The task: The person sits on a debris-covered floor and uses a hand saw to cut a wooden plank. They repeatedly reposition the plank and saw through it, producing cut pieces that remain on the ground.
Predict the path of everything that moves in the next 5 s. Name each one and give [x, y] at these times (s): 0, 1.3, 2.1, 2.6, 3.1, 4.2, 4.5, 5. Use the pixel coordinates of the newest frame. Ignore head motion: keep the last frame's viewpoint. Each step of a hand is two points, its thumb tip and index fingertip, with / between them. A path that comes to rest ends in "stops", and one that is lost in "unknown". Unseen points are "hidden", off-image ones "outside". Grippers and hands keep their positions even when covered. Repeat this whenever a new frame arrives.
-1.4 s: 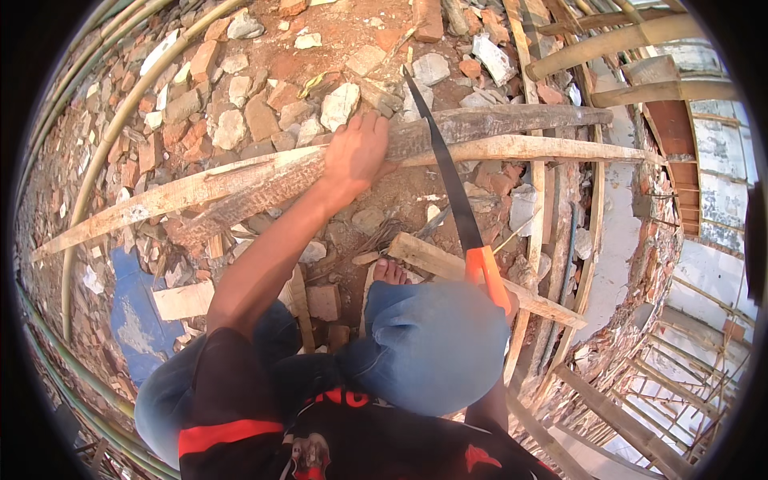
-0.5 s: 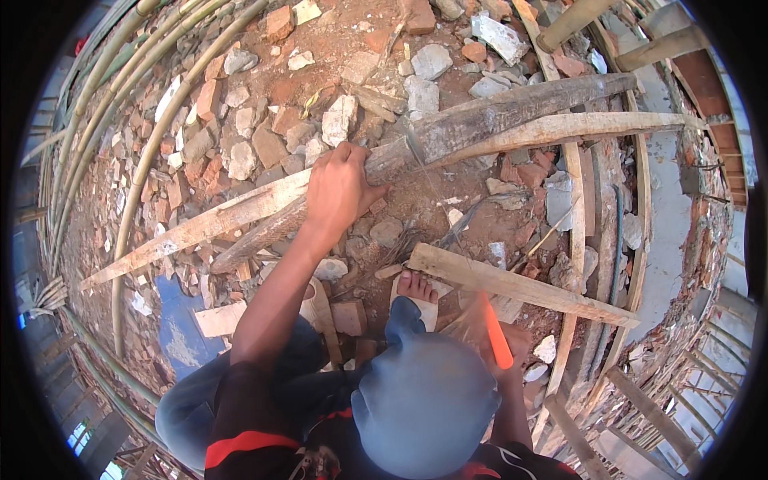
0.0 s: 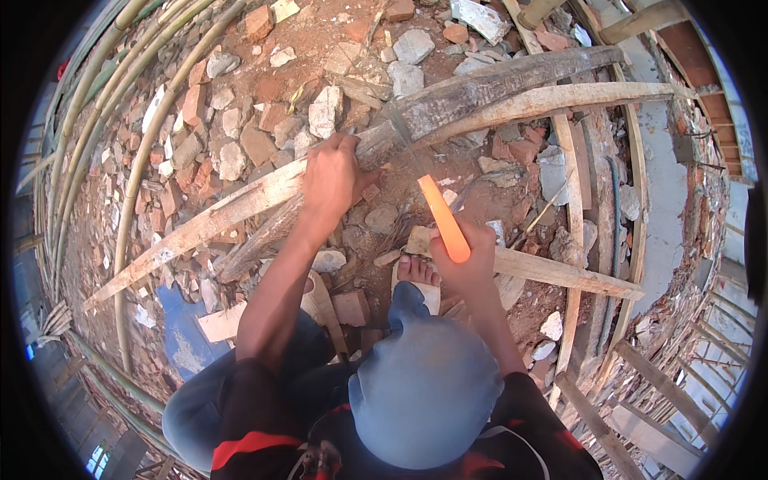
hand saw with orange handle: [427, 187] [516, 234] [520, 208] [548, 202] [549, 201] [549, 216] stops
dark weathered plank, thick section: [504, 82] [501, 64] [501, 64] [501, 64] [501, 64] [501, 64] [501, 64] [532, 69]
dark weathered plank, rough section: [296, 210] [332, 226] [323, 225] [317, 224] stops
left hand: [375, 176]/[355, 149] [387, 220]/[376, 187] [405, 207]/[415, 186] [325, 191]/[342, 149] [316, 197]/[331, 158] [318, 181]/[326, 142] [339, 117]/[336, 94] [418, 111]/[417, 77]
right hand: [445, 267]/[446, 259] [478, 321]/[487, 322] [494, 286]/[511, 279] [500, 280]/[516, 272] [534, 284]/[526, 268] [444, 311]/[448, 218] [400, 337]/[396, 278] [424, 419]/[449, 337]

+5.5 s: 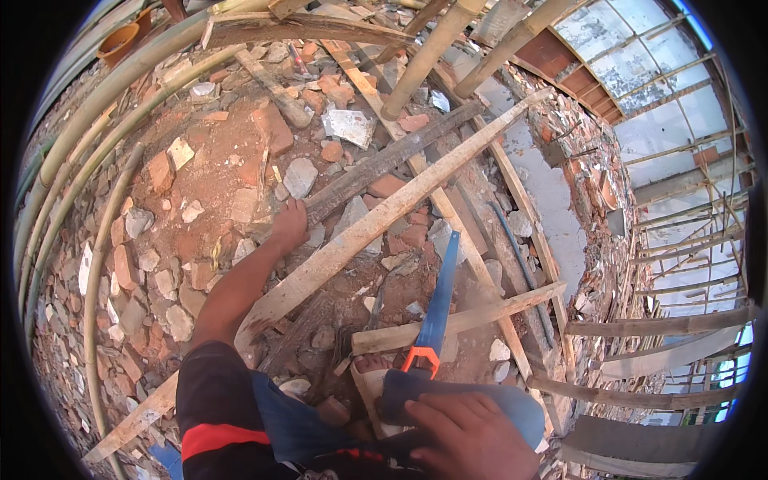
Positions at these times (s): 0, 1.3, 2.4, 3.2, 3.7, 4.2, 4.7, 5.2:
dark weathered plank, thick section: [390, 158] [270, 230] [237, 218] [219, 131] [206, 142] stops
left hand: [306, 235]/[299, 207] [148, 355]/[126, 312] [210, 385]/[185, 353] [167, 253]/[147, 230] [207, 338]/[209, 322] [244, 474]/[253, 452] outside outside
right hand: [426, 457]/[417, 407] [396, 422]/[361, 385] [246, 205]/[252, 200] [303, 255]/[302, 241] [309, 261]/[306, 250] [246, 177]/[248, 166] [254, 186]/[259, 181] [238, 187]/[240, 182]

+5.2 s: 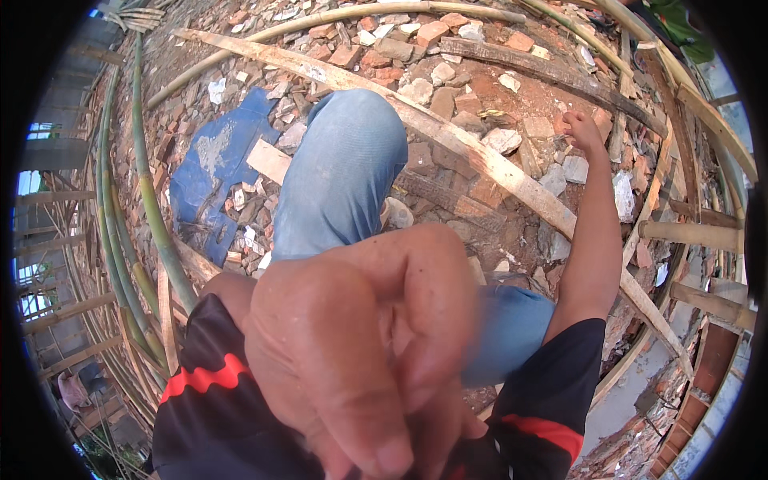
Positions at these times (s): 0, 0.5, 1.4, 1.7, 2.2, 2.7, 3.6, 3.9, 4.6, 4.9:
long pale wooden plank: [486, 158] [486, 158] [486, 158] [489, 164] [460, 136] [492, 112] [508, 84] [507, 87] [483, 115] [463, 135]
left hand: [289, 457]/[317, 448] outside [314, 174]/[300, 120] [322, 167]/[305, 120] [341, 181]/[332, 132] [347, 182]/[339, 138] [336, 181]/[327, 137] [333, 181]/[325, 139] [312, 171]/[299, 131] [324, 175]/[313, 134]
right hand: [566, 114]/[565, 115] [572, 122]/[573, 125] [472, 152]/[485, 140] [461, 163]/[473, 133] [480, 159]/[484, 135] [508, 140]/[503, 123] [524, 107]/[521, 101] [516, 103]/[518, 99] [473, 133]/[484, 123] [470, 159]/[477, 135]

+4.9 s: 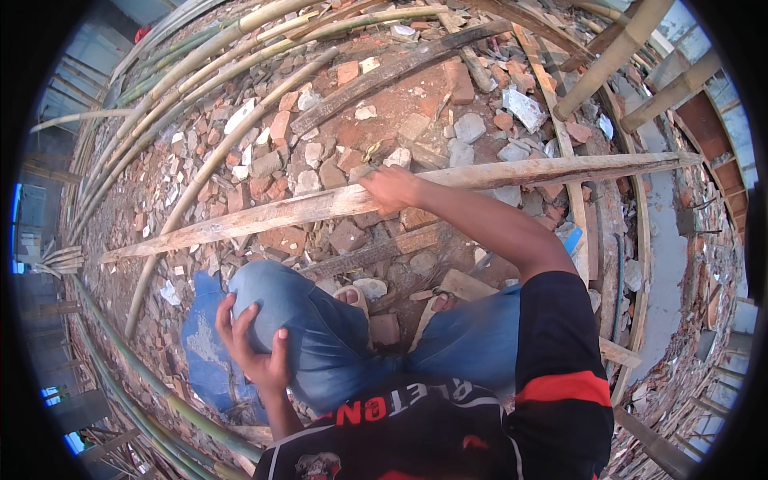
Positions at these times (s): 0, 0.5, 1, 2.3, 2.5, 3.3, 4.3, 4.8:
long pale wooden plank: [360, 197] [365, 204] [364, 154] [396, 200] [412, 199] [420, 194] [442, 175] [441, 180]
left hand: [284, 328]/[253, 307] [291, 332]/[259, 312] [290, 334]/[259, 314] [251, 344]/[236, 308] [183, 289]/[203, 268] [362, 203]/[360, 200] [465, 162]/[444, 162] [477, 173]/[451, 168]
right hand: [381, 209]/[370, 186] [389, 204]/[377, 185] [381, 165]/[384, 163] [420, 190]/[413, 168] [491, 189]/[500, 183] [509, 181]/[505, 181] [590, 163]/[585, 159] [584, 194]/[588, 189]

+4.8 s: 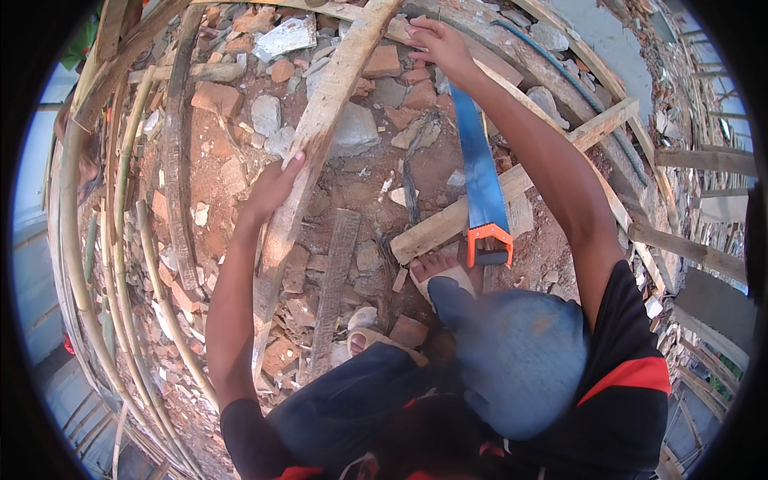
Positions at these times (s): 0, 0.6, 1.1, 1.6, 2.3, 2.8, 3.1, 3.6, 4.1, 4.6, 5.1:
hand saw with orange handle: [482, 180] [482, 180] [479, 171] [566, 204] [568, 227] stops
long pale wooden plank: [294, 192] [301, 187] [311, 182] [311, 181] [317, 176] [307, 183] [299, 192] [278, 184] [293, 181] stops
short pale wooden plank: [518, 182] [518, 182] [518, 182] [518, 182] [518, 182] [522, 178] [526, 174] [518, 175] [526, 179] [519, 168] [495, 167]
left hand: [303, 154]/[290, 168] [316, 158]/[287, 163] [327, 158]/[306, 170] [327, 155]/[308, 168] [331, 156]/[311, 168] [326, 153]/[314, 163] [308, 152]/[307, 163] [273, 143]/[290, 155] [295, 146]/[297, 156] [305, 156]/[298, 162] [298, 157]/[291, 163]
right hand: [414, 33]/[414, 23] [511, 215]/[524, 197] [501, 236]/[515, 220] [447, 262]/[445, 246] [457, 254]/[459, 244] [498, 204]/[515, 179] [518, 163]/[524, 175] [524, 152]/[525, 163] [533, 151]/[522, 161] [539, 149]/[520, 153] [530, 144]/[511, 142]

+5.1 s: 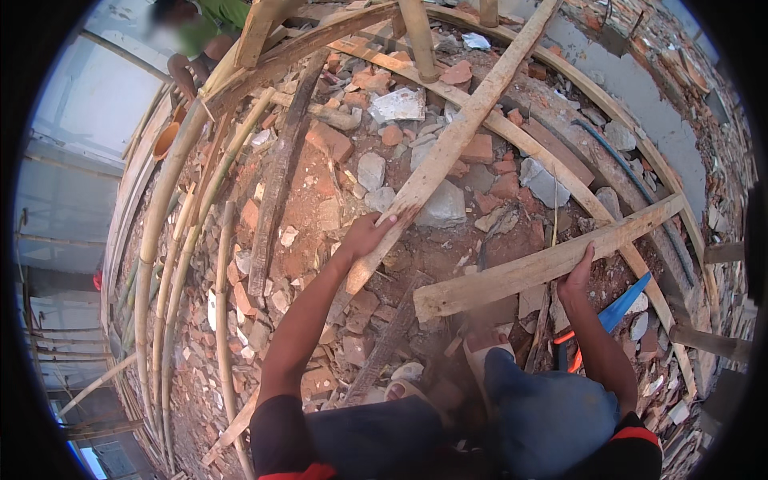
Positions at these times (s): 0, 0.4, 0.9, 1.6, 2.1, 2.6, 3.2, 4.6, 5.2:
long pale wooden plank: [382, 238] [386, 231] [385, 227] [389, 230] [385, 235] [391, 251] stops
short pale wooden plank: [558, 260] [555, 270] [558, 264] [564, 265] [539, 256] [531, 246] [485, 236] [302, 251] [330, 250]
left hand: [394, 216]/[385, 220] [386, 216]/[380, 216] [396, 235]/[375, 211] [402, 245]/[380, 212] [386, 243]/[378, 212] [412, 348]/[404, 304] [308, 371]/[297, 340] [279, 372]/[257, 351] [275, 370]/[252, 348]
right hand: [591, 242]/[576, 239] [566, 255]/[558, 257] [562, 258]/[550, 260] [572, 257]/[555, 261] [554, 247]/[542, 252] [477, 274]/[464, 278] [489, 240]/[475, 229] [295, 289]/[302, 295] [338, 271]/[351, 288]

